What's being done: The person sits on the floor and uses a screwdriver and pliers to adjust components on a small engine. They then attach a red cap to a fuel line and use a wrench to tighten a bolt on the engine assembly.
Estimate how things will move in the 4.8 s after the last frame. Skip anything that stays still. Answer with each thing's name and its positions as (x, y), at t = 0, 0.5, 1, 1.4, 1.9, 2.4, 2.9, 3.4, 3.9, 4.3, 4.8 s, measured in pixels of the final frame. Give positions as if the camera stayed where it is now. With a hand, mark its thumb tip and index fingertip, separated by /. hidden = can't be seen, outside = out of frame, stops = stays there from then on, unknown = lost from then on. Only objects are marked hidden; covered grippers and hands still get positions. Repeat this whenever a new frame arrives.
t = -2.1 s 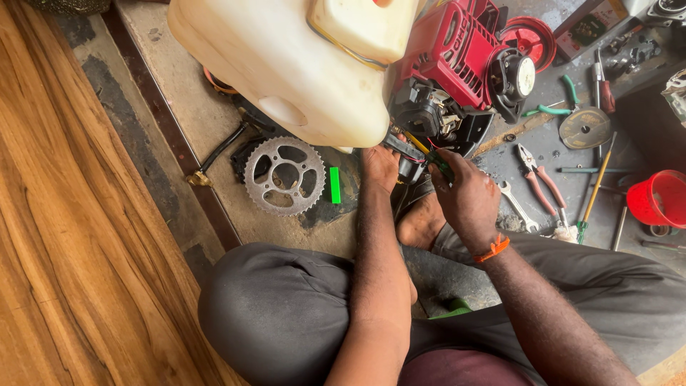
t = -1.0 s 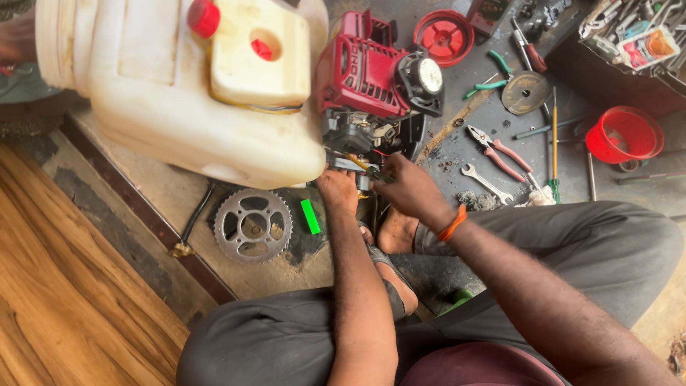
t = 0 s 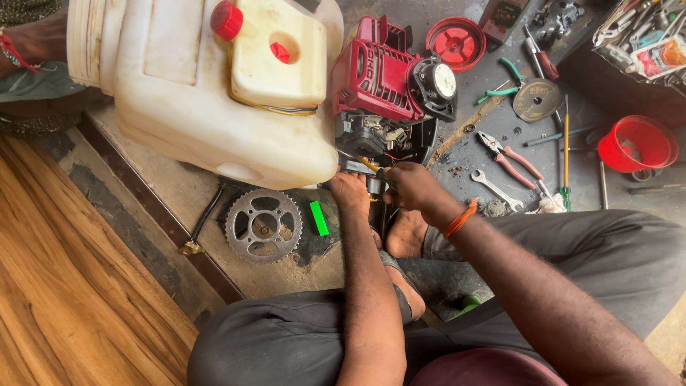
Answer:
right hand: (386, 170)/(383, 181) (383, 166)/(378, 175) (389, 159)/(383, 168) (380, 177)/(387, 166) (383, 171)/(382, 180) (386, 161)/(382, 176) (385, 177)/(390, 173) (386, 168)/(399, 178) (384, 181)/(397, 177) (386, 167)/(392, 179) (384, 179)/(397, 183)

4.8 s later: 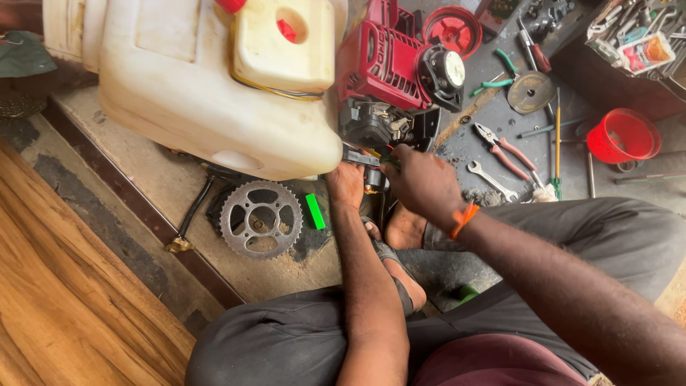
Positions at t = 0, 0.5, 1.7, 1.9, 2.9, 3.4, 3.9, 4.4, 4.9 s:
screwdriver with green handle and yellow shaft: (379, 157) (376, 155) (388, 151) (383, 148) (453, 188) (456, 180) stops
right hand: (387, 168)/(399, 172) (385, 169)/(398, 164) (395, 167)/(401, 151) (397, 171)/(398, 162) (468, 188)/(461, 177) (352, 158)/(361, 149) (356, 151)/(350, 143) (353, 150)/(353, 150) (349, 146)/(348, 143)

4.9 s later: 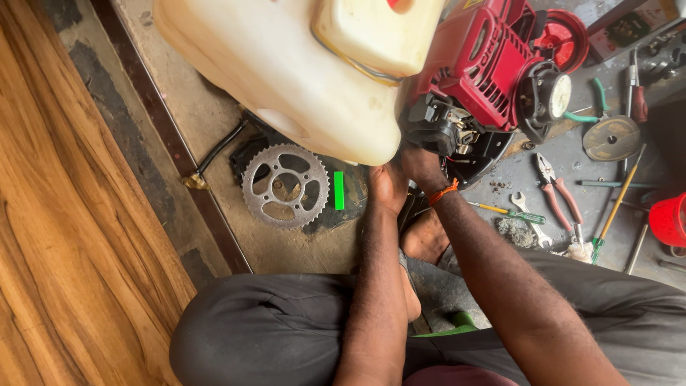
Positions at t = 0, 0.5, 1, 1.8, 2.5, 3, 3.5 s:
screwdriver with green handle and yellow shaft: (499, 210) (499, 210) (499, 210) (489, 216) (432, 166) stops
right hand: (401, 134)/(399, 130) (399, 146)/(399, 150) (515, 223)/(522, 205) (499, 243)/(501, 221) (439, 196)/(442, 173) stops

